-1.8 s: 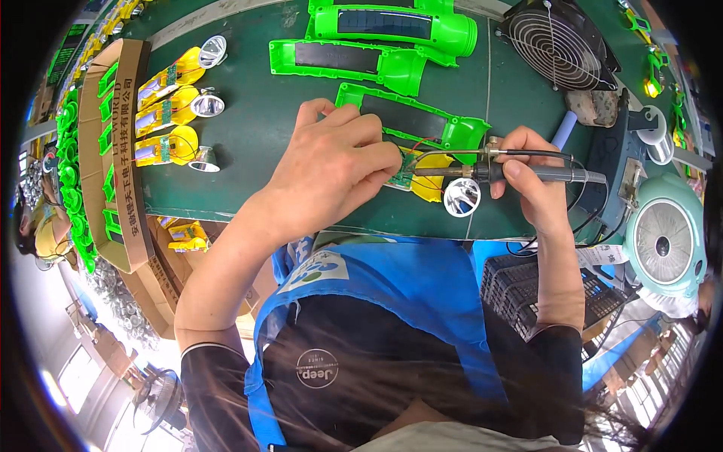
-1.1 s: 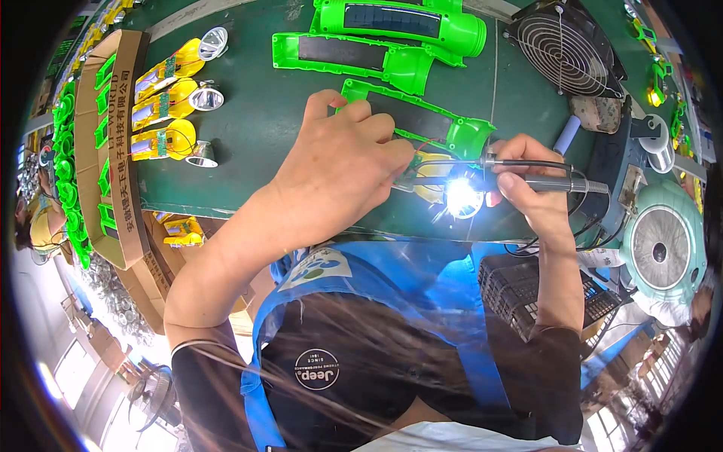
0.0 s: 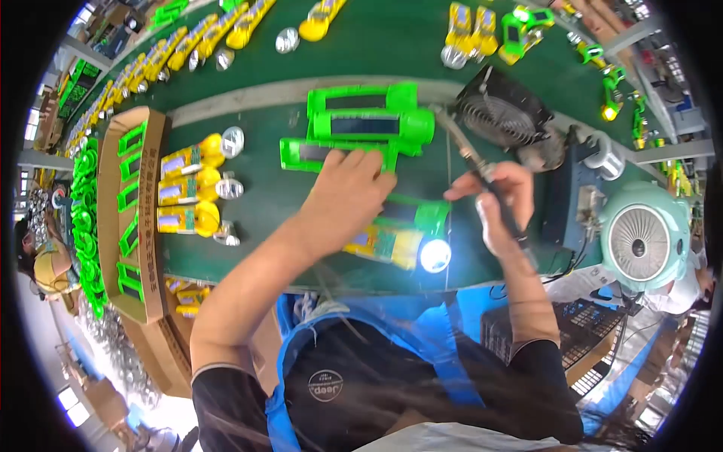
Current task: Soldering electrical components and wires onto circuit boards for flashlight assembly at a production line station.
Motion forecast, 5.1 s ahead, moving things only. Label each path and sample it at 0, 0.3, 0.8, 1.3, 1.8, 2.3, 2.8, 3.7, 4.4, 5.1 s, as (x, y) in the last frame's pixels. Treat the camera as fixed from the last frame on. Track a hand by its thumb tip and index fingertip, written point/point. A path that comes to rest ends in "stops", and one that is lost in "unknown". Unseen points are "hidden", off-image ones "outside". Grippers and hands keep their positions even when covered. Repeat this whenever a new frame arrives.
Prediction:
soldering iron with solder feed tube: (486, 179) (398, 176) (493, 225) (460, 228) (467, 228) (494, 216) (497, 224) (474, 203) (462, 215) (557, 271)
yellow flashlight body with circuit board: (382, 243) (379, 252) (373, 87) (396, 61) (416, 42) stops
green solar panel shell: (398, 212) (363, 226) (360, 64) (399, 23) stops
green solar panel shell: (330, 155) (340, 155) (439, 210) (427, 214) (403, 169) stops
yellow flashlight body with circuit board: (322, 17) (322, 17) (322, 17) (322, 17) (322, 17) (322, 17) (322, 17) (322, 17) (342, 17) (378, 211)
pair of yellow flashlight bodies: (471, 31) (471, 31) (471, 31) (471, 31) (487, 25) outside (198, 262) (191, 219) stops
left hand: (368, 200)/(378, 186) (343, 273)/(349, 247) (335, 106)/(318, 65) (456, 26)/(452, 7) (511, 40)/(492, 4) (445, 8)/outside (197, 250)/(175, 258) (178, 203)/(147, 192) (358, 17)/(362, 2) (319, 232)/(325, 216)
right hand: (485, 201)/(499, 178) (390, 184)/(392, 167) (472, 232)/(490, 220) (449, 247)/(461, 231) (455, 240)/(463, 220) (484, 224)/(490, 202) (485, 219)/(492, 197) (460, 209)/(473, 193) (447, 220)/(460, 199) (544, 287)/(567, 277)

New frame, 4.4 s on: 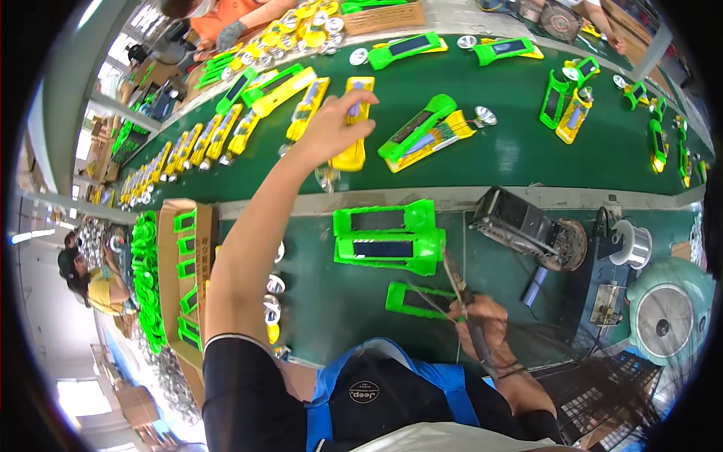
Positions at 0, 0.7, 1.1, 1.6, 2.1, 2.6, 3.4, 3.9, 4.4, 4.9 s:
soldering iron with solder feed tube: (469, 316) (539, 377) (500, 345) (501, 340) (489, 344) (475, 350) (479, 349) (486, 335) (478, 310) (465, 321)
green solar panel shell: (426, 302) (426, 302) (426, 302) (426, 302) (426, 302) (426, 302) (426, 302) (426, 302) (416, 280) (426, 301)
yellow flashlight body with circuit board: (354, 124) (390, 319) (399, 317) (406, 317) (406, 317) (410, 317) (411, 318) (412, 317) (384, 331) (384, 331)
left hand: (368, 125)/(371, 104) (343, 332)/(347, 322) (360, 314)/(365, 301) (387, 321)/(395, 311) (404, 312)/(405, 305) (399, 317)/(398, 318) (396, 316)/(398, 315) (399, 318)/(400, 315) (433, 299)/(431, 288) (391, 299)/(393, 290)
right hand: (456, 320)/(466, 304) (526, 389)/(549, 384) (509, 352)/(510, 335) (511, 346)/(512, 330) (486, 344)/(494, 333) (471, 347)/(479, 340) (476, 349)/(487, 340) (481, 348)/(497, 328) (463, 317)/(484, 296) (449, 323)/(460, 309)

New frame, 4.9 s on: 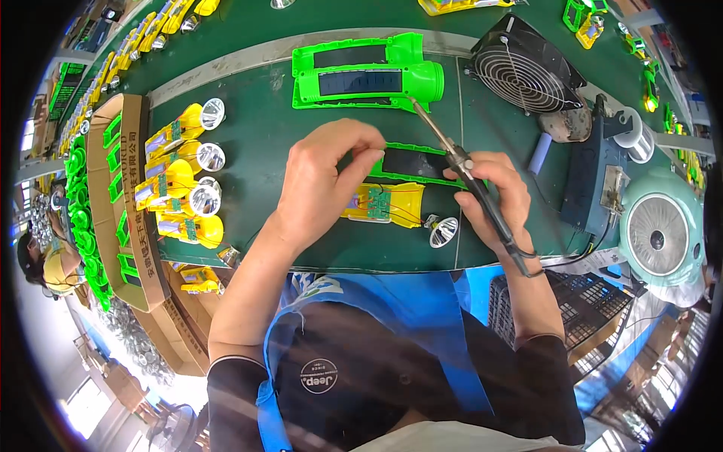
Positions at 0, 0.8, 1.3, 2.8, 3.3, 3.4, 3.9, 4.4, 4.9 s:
soldering iron with solder feed tube: (474, 186) (481, 180) (489, 187) (510, 156) (506, 175) (513, 177) (499, 172) (523, 182) (494, 197)
green solar panel shell: (416, 165) (413, 167) (413, 167) (428, 168) (395, 172) (394, 174) (393, 174) (396, 174) (399, 179)
left hand: (372, 159)/(375, 144) (370, 160)/(373, 157) (371, 161)/(374, 156) (388, 201)/(396, 191) (395, 180)/(399, 176) (389, 183)/(395, 178) (392, 182)/(397, 182) (392, 180)/(396, 180) (400, 185)/(399, 185)
right hand: (450, 192)/(471, 166) (467, 170)/(469, 167) (478, 179)/(482, 172) (526, 163)/(516, 146) (523, 175)/(509, 165) (525, 162)/(510, 164) (488, 168)/(488, 163) (536, 199)/(530, 174) (495, 219)/(501, 187)

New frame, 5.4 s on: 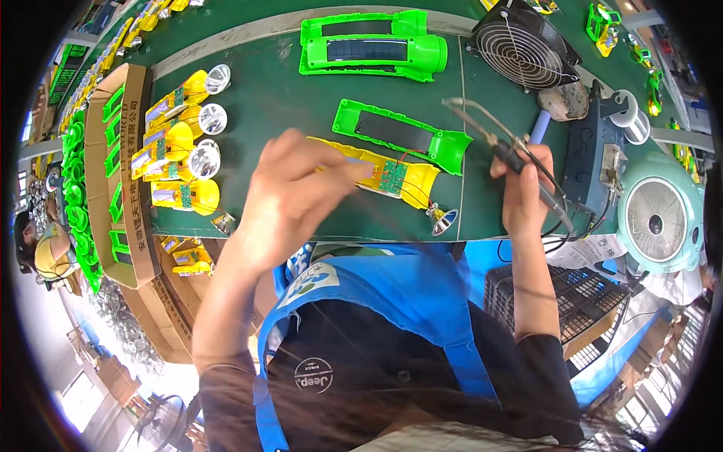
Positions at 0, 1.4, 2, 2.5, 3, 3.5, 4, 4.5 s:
soldering iron with solder feed tube: (517, 162) (491, 186) (487, 190) (498, 185) (516, 100) (427, 55) (485, 137) (470, 147)
green solar panel shell: (400, 134) (400, 134) (400, 134) (400, 134) (412, 137) (377, 168) outside outside
yellow flashlight body with circuit board: (378, 173) (390, 178) (393, 177) (392, 179) (385, 174) (383, 195) outside hidden
green solar panel shell: (375, 51) (375, 51) (375, 51) (375, 51) (375, 51) (363, 49) (439, 119) (430, 133)
left hand: (339, 188)/(363, 172) (375, 184)/(377, 180) (374, 183)/(378, 179) (377, 183)/(381, 179) (384, 130)/(386, 108) (341, 211)/(340, 181) outside outside
right hand: (530, 165)/(519, 151) (483, 181)/(482, 171) (476, 186)/(479, 178) (499, 177)/(496, 170) (483, 124)/(519, 92) (424, 65)/(422, 39) (477, 147)/(486, 140) (458, 164)/(471, 149)

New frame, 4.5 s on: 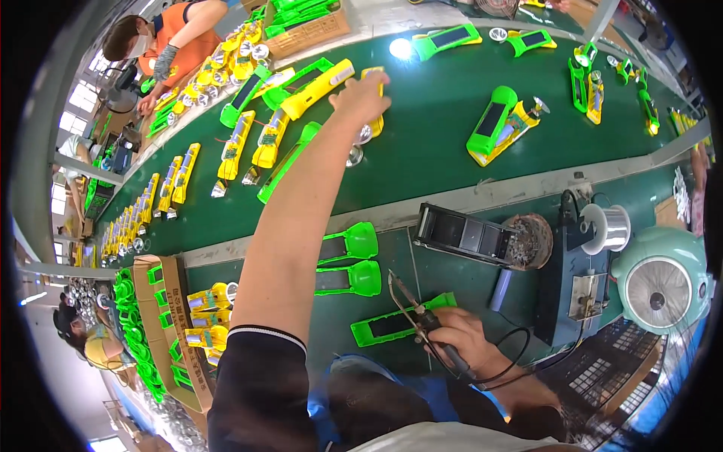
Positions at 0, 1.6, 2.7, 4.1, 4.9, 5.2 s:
soldering iron with solder feed tube: (432, 328) (466, 344) (446, 365) (456, 358) (422, 304) (385, 309)
green solar panel shell: (398, 323) (360, 301) (360, 301) (360, 301) (362, 299) (352, 300)
yellow flashlight body with circuit board: (373, 102) (374, 338) (377, 338) (380, 337) (345, 354) (345, 354)
left hand: (387, 105)/(383, 80) (359, 334)/(358, 328) (368, 344)/(366, 343) (368, 341)/(368, 341) (381, 344)/(378, 336) (380, 344)/(376, 345)
right hand: (424, 341)/(428, 335) (478, 353)/(473, 337) (440, 368)/(451, 359) (451, 362)/(458, 352) (404, 315)/(413, 294) (373, 315)/(371, 299)

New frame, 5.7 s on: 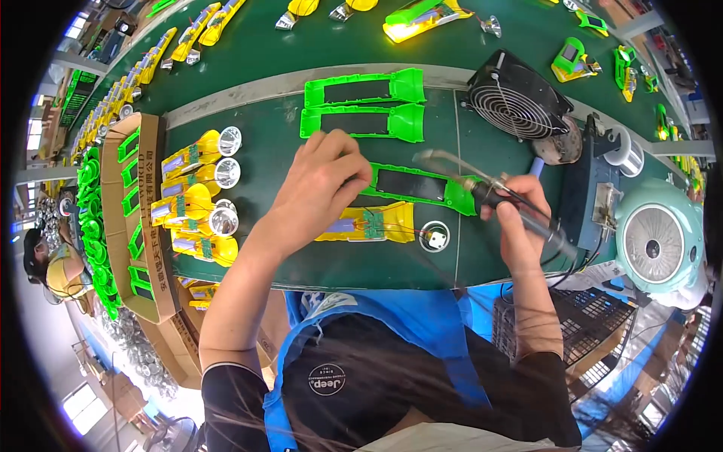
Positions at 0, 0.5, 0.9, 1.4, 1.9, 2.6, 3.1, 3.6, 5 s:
soldering iron with solder feed tube: (499, 200) (468, 199) (466, 203) (474, 207) (488, 200) (507, 183) (463, 179) (489, 203) (489, 213)
green solar panel shell: (416, 186) (409, 193) (409, 193) (409, 193) (409, 193) (425, 190) (389, 197) stops
left hand: (358, 185)/(361, 179) (363, 187)/(368, 183) (367, 187)/(369, 186) (366, 185)/(368, 184) (365, 184)/(367, 184) (389, 220)/(391, 210) (396, 208)/(400, 205) (388, 207)/(396, 204) (390, 203)/(392, 204)
right hand: (498, 203)/(502, 192) (462, 188)/(464, 186) (461, 192)/(462, 189) (460, 199)/(464, 193) (498, 201)/(493, 189) (519, 195)/(519, 174) (477, 187)/(470, 169) (481, 197)/(480, 193) (481, 205)/(481, 202)

